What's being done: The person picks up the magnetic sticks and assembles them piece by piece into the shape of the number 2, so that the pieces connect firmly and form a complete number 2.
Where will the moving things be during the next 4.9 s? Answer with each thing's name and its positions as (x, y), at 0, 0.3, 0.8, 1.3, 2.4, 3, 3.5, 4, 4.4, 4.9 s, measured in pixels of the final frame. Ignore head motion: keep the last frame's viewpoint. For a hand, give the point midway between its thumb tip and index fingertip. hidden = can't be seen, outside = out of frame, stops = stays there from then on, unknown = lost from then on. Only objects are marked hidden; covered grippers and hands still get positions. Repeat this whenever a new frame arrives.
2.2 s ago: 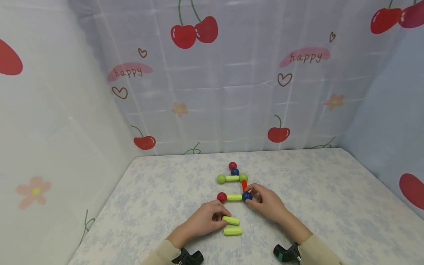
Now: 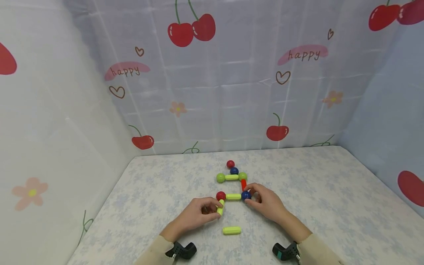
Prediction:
left hand: (223, 212) (224, 212) (224, 212) (224, 213) (219, 204) (218, 189) (223, 167) (231, 167) (236, 170) (236, 172)

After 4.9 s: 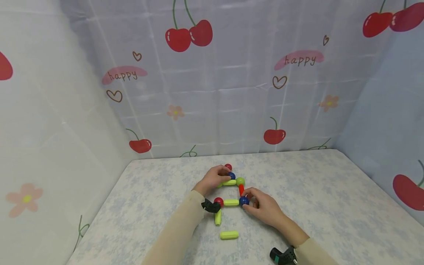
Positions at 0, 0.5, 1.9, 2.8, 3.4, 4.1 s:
red magnetic ball: (228, 167) (228, 167) (226, 169) (220, 178) (213, 208) (216, 224)
blue magnetic ball: (232, 176) (242, 172) stops
left hand: (233, 175) (236, 172) (230, 170) (221, 175) (217, 207) (220, 223)

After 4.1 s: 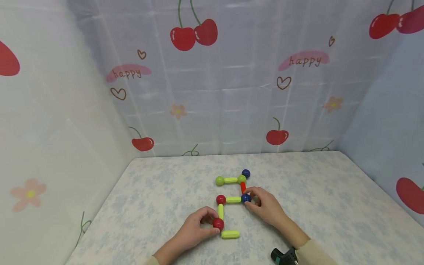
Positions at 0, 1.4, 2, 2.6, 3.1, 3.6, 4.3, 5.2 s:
yellow-green magnetic stick: (231, 235) (231, 235) (231, 235) (231, 235) (231, 235) (230, 234) (232, 227) (236, 214)
red magnetic ball: (218, 224) (218, 224) (219, 224) (220, 223) (220, 217) stops
left hand: (221, 222) (222, 224) (223, 224) (224, 223) (224, 217) (224, 214) stops
right hand: (245, 199) (222, 198) (222, 198) (224, 193) (233, 210) (233, 225) (235, 226) (239, 215)

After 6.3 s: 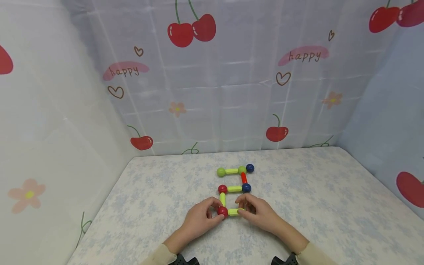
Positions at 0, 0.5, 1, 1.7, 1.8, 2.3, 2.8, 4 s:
blue magnetic ball: (250, 169) (250, 169) (250, 168) (251, 171) (251, 171) (251, 172) (253, 177) (251, 209)
right hand: (238, 206) (247, 181) (254, 164) (250, 170) (250, 170) (251, 170) (253, 175) (250, 207)

